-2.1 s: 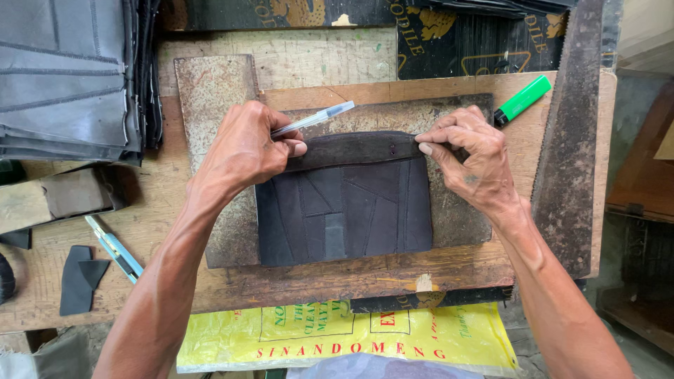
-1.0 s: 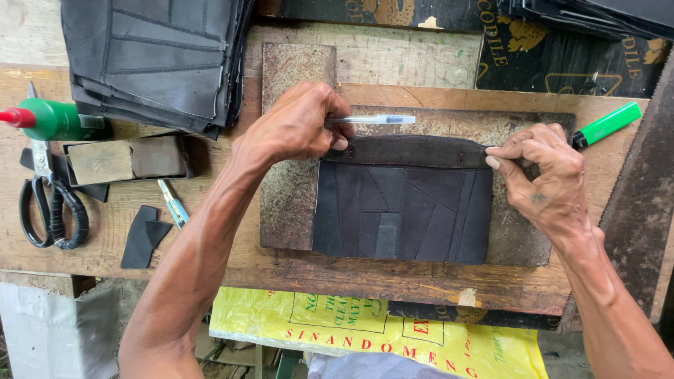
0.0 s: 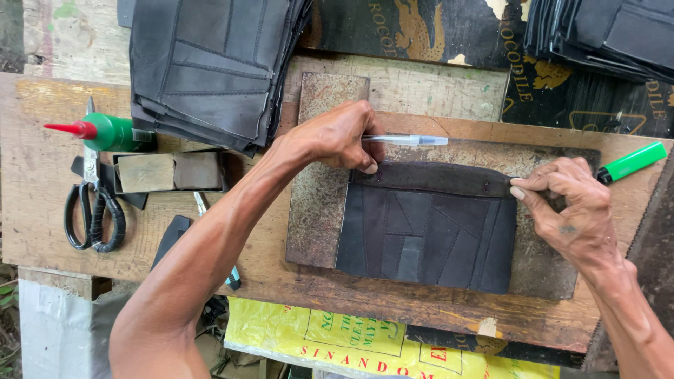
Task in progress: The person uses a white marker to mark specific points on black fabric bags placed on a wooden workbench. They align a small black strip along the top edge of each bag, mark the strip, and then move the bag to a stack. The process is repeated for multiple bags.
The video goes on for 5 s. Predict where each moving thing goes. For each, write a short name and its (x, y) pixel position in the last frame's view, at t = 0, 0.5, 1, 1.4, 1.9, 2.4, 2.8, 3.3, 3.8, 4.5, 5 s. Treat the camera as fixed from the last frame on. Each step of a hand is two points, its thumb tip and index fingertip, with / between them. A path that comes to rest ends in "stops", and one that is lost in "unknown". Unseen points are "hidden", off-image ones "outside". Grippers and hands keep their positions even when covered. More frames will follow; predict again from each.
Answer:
white marker pen: (402, 139) (403, 136) (403, 139) (407, 145) (406, 150) (404, 146) (408, 155) stops
left hand: (366, 170)/(375, 158) (369, 168)/(376, 156) (360, 162)/(376, 157) (356, 160)/(374, 158) (358, 160)/(374, 159) (350, 157)/(374, 158) (366, 162)/(380, 157) (360, 163)/(382, 159) (359, 161)/(382, 157) (365, 166)/(381, 164) (367, 168)/(377, 165)
right hand: (515, 193)/(520, 185) (518, 190)/(521, 186) (518, 190)/(522, 186) (517, 191)/(522, 188) (515, 190)/(521, 188) (515, 191)/(519, 187) (523, 197)/(520, 191) (526, 198)/(523, 190) (527, 197)/(525, 188) (511, 194)/(525, 192) (509, 193)/(483, 176)

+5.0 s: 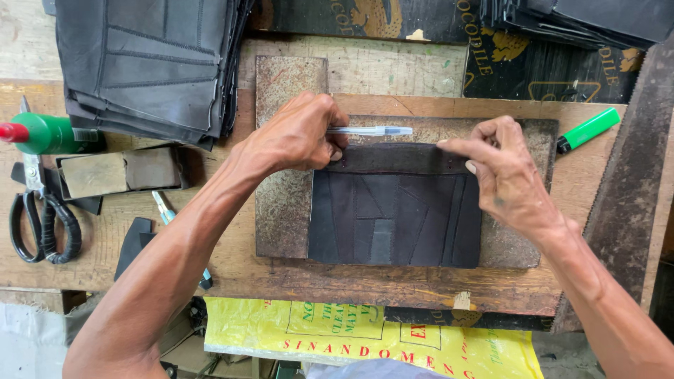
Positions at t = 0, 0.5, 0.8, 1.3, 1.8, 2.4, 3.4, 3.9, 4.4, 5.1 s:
white marker pen: (366, 131) (367, 134) (365, 134) (365, 137) (363, 137) (363, 129) (333, 118) (472, 110) (509, 126) (508, 123)
black template strip: (396, 159) (397, 161) (399, 162) (397, 164) (396, 163) (395, 156) (395, 154) (332, 156) (373, 153) (376, 155)
left hand: (327, 151)/(337, 147) (321, 150)/(337, 147) (320, 149)/(339, 147) (321, 151)/(338, 149) (321, 152)/(335, 149) (304, 144)/(322, 144) (325, 146)/(310, 126) (487, 138)/(488, 133) (492, 151)/(486, 141) (491, 146)/(480, 135)
right hand: (472, 162)/(444, 147) (471, 167)/(470, 155) (474, 165)/(478, 159) (470, 168)/(473, 164) (468, 168)/(471, 159) (478, 171)/(445, 155) (407, 195)/(362, 153) (385, 207)/(370, 158) (380, 198)/(363, 155) (379, 194)/(359, 155)

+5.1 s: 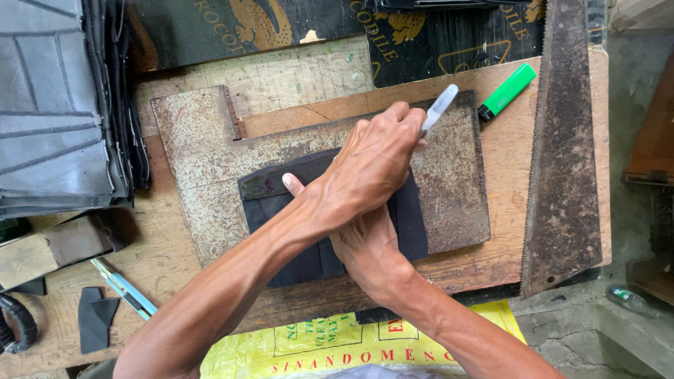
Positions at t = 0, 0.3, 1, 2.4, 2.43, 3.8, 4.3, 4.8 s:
white marker pen: (435, 114) (436, 115) (423, 108) (379, 105) (379, 104) (269, 148) (274, 137) (181, 210)
black template strip: (313, 171) (311, 171) (303, 171) (281, 186) (281, 185) (342, 172) (346, 172) (316, 184)
left hand: (423, 140)/(410, 131) (420, 141)/(411, 130) (413, 137)/(406, 125) (393, 135)/(394, 131) (390, 136)/(393, 131) (285, 171)/(282, 161) (306, 154)/(319, 143) (222, 196)/(229, 194)
right hand: (327, 208)/(293, 176) (327, 213)/(298, 175) (329, 222)/(307, 179) (338, 227)/(305, 192) (338, 228)/(306, 192) (344, 219)/(288, 188) (342, 226)/(301, 197) (318, 229)/(281, 189)

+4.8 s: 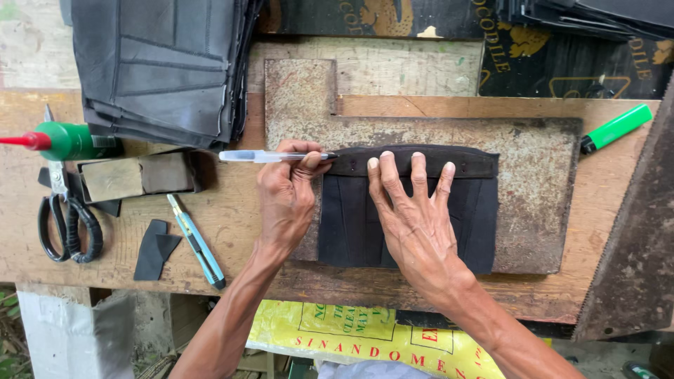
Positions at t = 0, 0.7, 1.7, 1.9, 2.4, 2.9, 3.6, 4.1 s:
white marker pen: (276, 157) (277, 143) (339, 112) (334, 121) (291, 142) (373, 126) (292, 173) (304, 165)
black template strip: (405, 163) (408, 163) (425, 161) (426, 162) (410, 161) (424, 161) (409, 160) (409, 161)
left hand: (315, 153)/(320, 153) (314, 147)/(312, 144) (366, 133)/(363, 128) (358, 138)/(362, 133) (314, 151)/(321, 142) (388, 130)/(397, 124) (317, 163)/(318, 155) (325, 156)/(323, 152)
right hand: (392, 208)/(373, 160) (394, 205)/(347, 165) (393, 207)/(353, 167) (394, 205)/(351, 165) (396, 206)/(350, 163) (391, 211)/(358, 176) (396, 204)/(350, 162) (397, 207)/(351, 164)

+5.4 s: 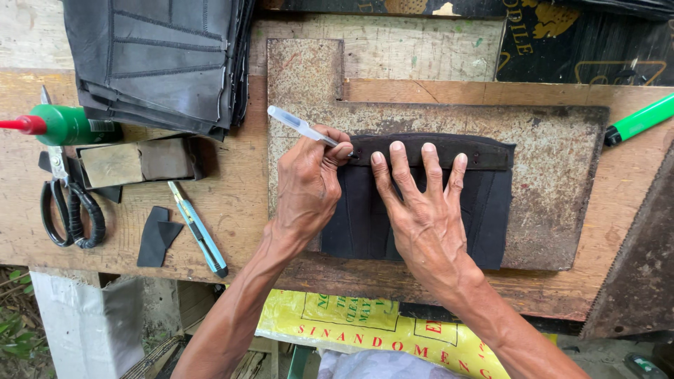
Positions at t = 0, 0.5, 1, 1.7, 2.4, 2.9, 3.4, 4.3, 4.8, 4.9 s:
white marker pen: (309, 131) (333, 142) (365, 132) (498, 142) (521, 152) (339, 127) (281, 162) (314, 159) (287, 150) (288, 149)
black template strip: (421, 153) (422, 148) (427, 154) (371, 154) (373, 152) (427, 142) (515, 107) stops
left hand: (345, 144)/(343, 141) (356, 152)/(355, 145) (381, 149)/(381, 143) (485, 165)/(495, 152) (488, 163)/(498, 154) (404, 149)/(408, 147) (321, 160)/(328, 161) (348, 158)/(348, 156) (336, 152)/(338, 151) (333, 150)/(337, 153)
right hand: (403, 205)/(377, 159) (404, 202)/(377, 155) (402, 208)/(380, 160) (387, 202)/(384, 160) (387, 201)/(380, 157) (466, 165)/(455, 137) (507, 155)/(516, 133) (498, 156)/(518, 132) stops

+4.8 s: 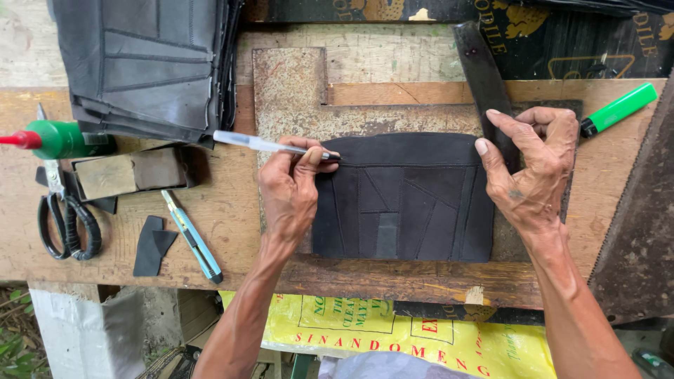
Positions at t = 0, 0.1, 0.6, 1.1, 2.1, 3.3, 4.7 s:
white marker pen: (274, 146) (274, 146) (310, 143) (392, 134) (499, 213) (352, 152) outside
black template strip: (489, 96) (489, 91) (489, 93) (484, 94) (489, 90) (494, 75) (509, 112)
black patchwork bag panel: (403, 198) (403, 198) (403, 198) (403, 198) (403, 198) (390, 225) hidden
left hand: (321, 146)/(324, 146) (318, 145)/(322, 147) (340, 149)/(336, 150) (424, 152)/(433, 150) (469, 177)/(479, 171) (279, 174)/(335, 147) outside
right hand: (478, 144)/(494, 119) (478, 143)/(494, 116) (476, 142)/(495, 117) (478, 144)/(494, 117) (480, 141)/(498, 113) (507, 128)/(531, 83) (491, 151)/(521, 104)

